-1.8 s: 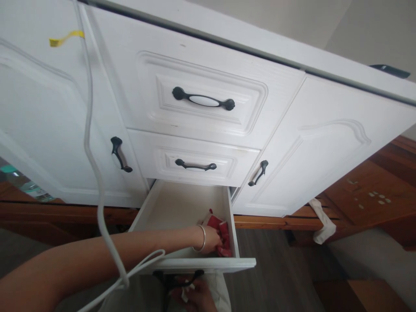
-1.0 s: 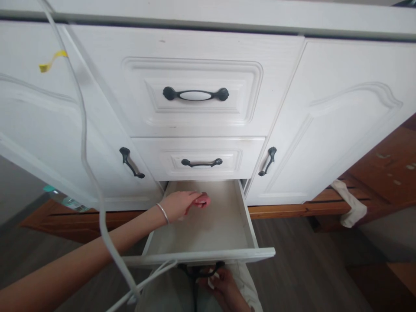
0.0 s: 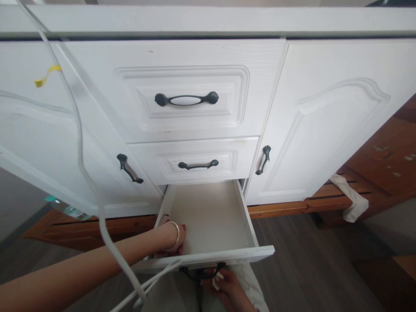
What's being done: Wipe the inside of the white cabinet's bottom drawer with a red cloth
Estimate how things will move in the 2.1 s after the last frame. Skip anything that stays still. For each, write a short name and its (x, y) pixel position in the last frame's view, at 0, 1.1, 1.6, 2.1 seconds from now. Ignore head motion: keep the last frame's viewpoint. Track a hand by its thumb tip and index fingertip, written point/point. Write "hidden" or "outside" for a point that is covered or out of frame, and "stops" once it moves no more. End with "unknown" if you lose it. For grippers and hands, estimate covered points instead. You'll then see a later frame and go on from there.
red cloth: (170, 236) (191, 202) (210, 194) (228, 186)
left hand: (179, 253)/(179, 246) (185, 190)/(183, 195) unknown

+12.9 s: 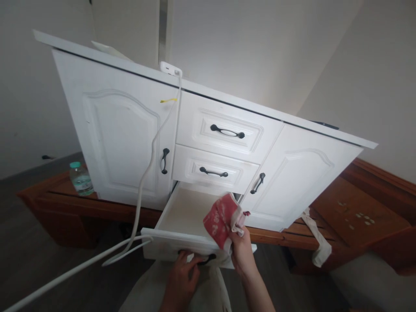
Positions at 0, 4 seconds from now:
red cloth: (223, 220) (172, 222)
right hand: (224, 227)/(222, 218) (175, 227)/(169, 226)

